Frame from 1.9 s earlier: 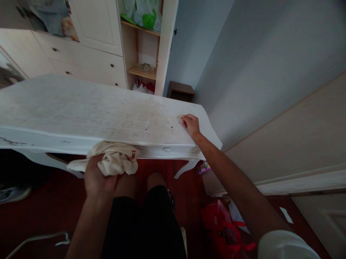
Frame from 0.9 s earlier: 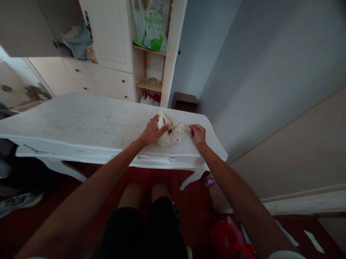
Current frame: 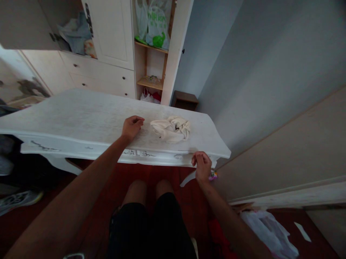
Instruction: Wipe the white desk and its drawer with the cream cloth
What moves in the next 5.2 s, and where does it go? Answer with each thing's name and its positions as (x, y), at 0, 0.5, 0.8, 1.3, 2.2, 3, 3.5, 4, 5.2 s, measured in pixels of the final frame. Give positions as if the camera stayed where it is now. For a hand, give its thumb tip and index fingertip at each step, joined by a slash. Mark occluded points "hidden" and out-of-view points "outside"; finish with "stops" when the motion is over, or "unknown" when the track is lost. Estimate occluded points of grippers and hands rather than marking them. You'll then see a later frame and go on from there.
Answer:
cream cloth: (171, 129) (171, 129) (171, 129) (171, 129) (171, 129) (171, 129) (179, 131) (176, 155) (203, 162)
white desk drawer: (178, 157) (176, 157) (177, 160) (177, 173) (174, 187) (175, 186) (174, 186) (177, 188) (171, 187)
left hand: (142, 122)/(144, 121) (141, 121)/(143, 120) (141, 121)/(143, 120) (141, 121)/(142, 120) (142, 123)/(144, 122) (142, 123)/(144, 123) (187, 130)/(175, 115) (170, 169)/(176, 160) (204, 153)/(199, 150)
right hand: (196, 151)/(193, 155) (180, 154)/(175, 159) (180, 160)/(175, 166) (183, 189)/(176, 197) (184, 217)/(173, 228) (183, 219)/(175, 226) (183, 220)/(176, 227) (183, 221)/(177, 226) (181, 220)/(176, 229)

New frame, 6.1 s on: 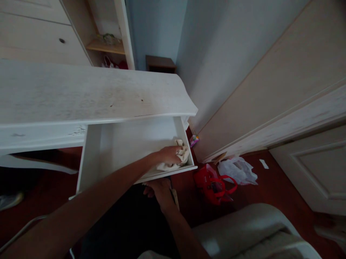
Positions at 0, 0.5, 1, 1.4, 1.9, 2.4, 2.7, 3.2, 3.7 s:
cream cloth: (177, 155) (147, 162) (122, 137) (126, 130) (126, 155) (95, 147) (101, 171) (164, 172) (182, 144)
white desk drawer: (135, 155) (144, 152) (148, 155) (148, 156) (151, 154) (146, 155) (147, 153) (143, 152) (138, 153)
left hand: (179, 162)/(182, 153) (133, 172)/(144, 164) (113, 147)/(119, 142) (117, 128)/(124, 120) (118, 158)/(120, 154) (71, 151)/(80, 136) (76, 186)/(86, 168) (159, 184)/(163, 168) (196, 145)/(194, 146)
right hand: (147, 181)/(145, 189) (147, 181)/(145, 185) (147, 181)/(146, 184) (147, 181)/(147, 184) (146, 181)/(148, 184) (145, 181)/(146, 184) (146, 182)/(147, 184) (152, 176)/(153, 172) (149, 179)/(146, 187)

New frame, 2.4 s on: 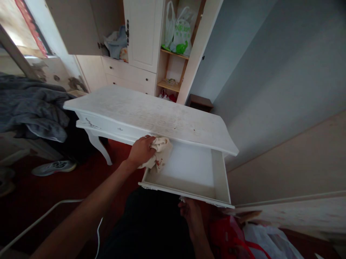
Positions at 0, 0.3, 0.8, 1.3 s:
cream cloth: (159, 152) (158, 171) (206, 195) (221, 177)
white desk drawer: (188, 173) (189, 172) (183, 169) (181, 168)
left hand: (152, 149)/(156, 142) (148, 174)/(154, 165) (201, 203)/(207, 190) (237, 183)/(233, 183)
right hand: (184, 196)/(181, 200) (184, 197)/(181, 200) (187, 195)/(185, 192) (186, 196)/(181, 202)

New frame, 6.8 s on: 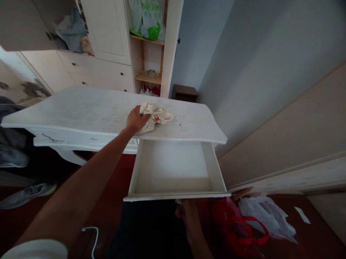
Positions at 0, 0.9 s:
white desk drawer: (177, 170) (177, 159)
right hand: (182, 196)/(178, 209) (181, 171)/(178, 180)

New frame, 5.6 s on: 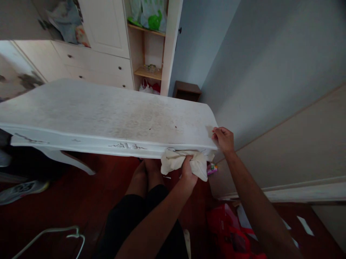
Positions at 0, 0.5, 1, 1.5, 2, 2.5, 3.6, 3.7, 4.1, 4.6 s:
cream cloth: hidden hidden hidden (179, 119) (178, 119) (171, 121) stops
white desk drawer: (172, 152) (172, 152) (172, 152) (172, 152) (172, 152) (172, 152) (172, 151) (171, 152) (169, 159) (168, 172)
right hand: (214, 128)/(213, 133) (216, 128)/(214, 132) (216, 127)/(214, 132) (215, 127)/(214, 132) (210, 128)/(211, 129) (180, 121)/(180, 113) (179, 122)/(178, 116) stops

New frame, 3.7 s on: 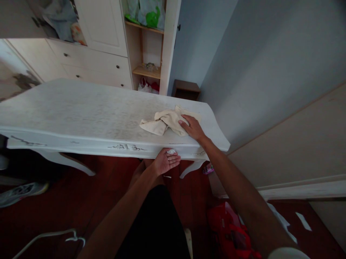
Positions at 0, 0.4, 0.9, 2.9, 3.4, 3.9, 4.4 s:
cream cloth: (168, 122) (168, 121) (168, 121) (168, 132) (163, 136) (181, 183) (189, 179)
white desk drawer: (172, 153) (170, 160) (169, 173) (169, 186) stops
left hand: (171, 150)/(176, 153) (171, 168)/(178, 172) (172, 194)/(181, 201) (173, 220)/(179, 224) stops
right hand: (179, 122)/(178, 116) (179, 122)/(179, 117) (179, 121)/(179, 117) (170, 134)/(171, 116) (164, 149)/(162, 128) (175, 181)/(166, 165) (189, 166)/(197, 158)

